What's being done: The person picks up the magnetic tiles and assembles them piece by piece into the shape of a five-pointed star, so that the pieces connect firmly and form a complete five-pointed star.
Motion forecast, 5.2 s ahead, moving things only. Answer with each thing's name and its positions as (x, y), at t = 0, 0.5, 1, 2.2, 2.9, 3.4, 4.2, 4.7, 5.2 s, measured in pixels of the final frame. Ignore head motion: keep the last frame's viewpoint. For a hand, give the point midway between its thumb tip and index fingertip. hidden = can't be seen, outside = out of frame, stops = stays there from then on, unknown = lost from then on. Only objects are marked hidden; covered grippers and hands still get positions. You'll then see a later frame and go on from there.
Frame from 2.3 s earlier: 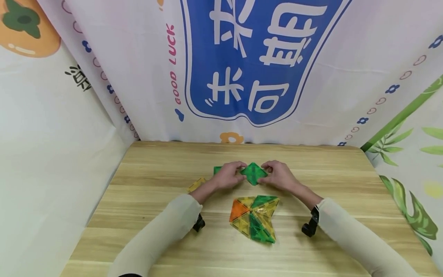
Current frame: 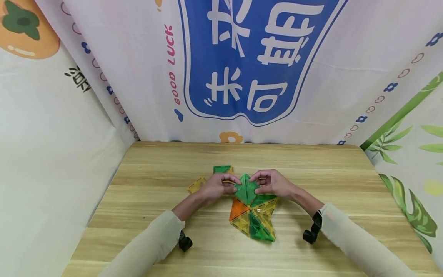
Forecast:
green magnetic tile pair: (246, 189) (245, 192) (246, 192) (266, 197) (269, 201) stops
green and yellow magnetic tile pair: (223, 170) (223, 170) (223, 170) (223, 170) (226, 174) (224, 174) (228, 174) (235, 171) (237, 171)
left hand: (233, 187) (233, 190) (233, 201) (239, 195) (227, 177) (214, 167) (216, 169) (221, 170) (224, 169)
right hand: (246, 187) (245, 189) (242, 188) (263, 193) (247, 178) (232, 174) (229, 174) (232, 172) (235, 172)

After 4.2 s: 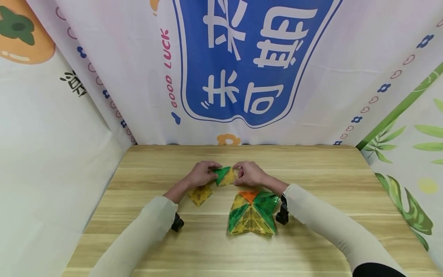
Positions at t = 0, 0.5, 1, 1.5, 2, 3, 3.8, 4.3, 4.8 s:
green magnetic tile pair: (267, 202) (267, 202) (267, 202) (267, 202) (267, 202) (267, 202) (267, 202) (264, 216) (260, 221)
green and yellow magnetic tile pair: (226, 176) (232, 173) (234, 173) (237, 174) (247, 179) (251, 188) (251, 190) (260, 194) (262, 200)
left hand: (214, 171) (219, 172) (222, 171) (225, 171) (234, 178) (237, 189) (237, 213) (228, 203) (224, 195)
right hand: (227, 176) (230, 174) (233, 174) (235, 176) (245, 180) (248, 188) (244, 186) (257, 190) (255, 192)

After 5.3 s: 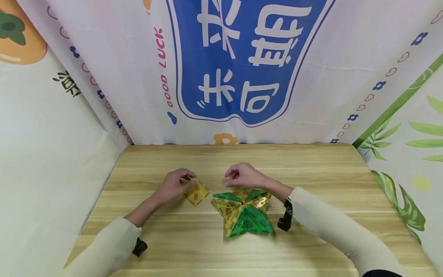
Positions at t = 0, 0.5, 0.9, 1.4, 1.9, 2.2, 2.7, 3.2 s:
yellow magnetic tile pair: (197, 192) (197, 191) (200, 190) (209, 182) (216, 181) (218, 178) (228, 176) (241, 184)
left hand: (189, 180) (183, 188) (187, 187) (194, 180) (202, 177) (207, 174) (217, 173) (229, 181)
right hand: (220, 182) (204, 189) (202, 189) (209, 181) (214, 178) (217, 175) (227, 176) (241, 182)

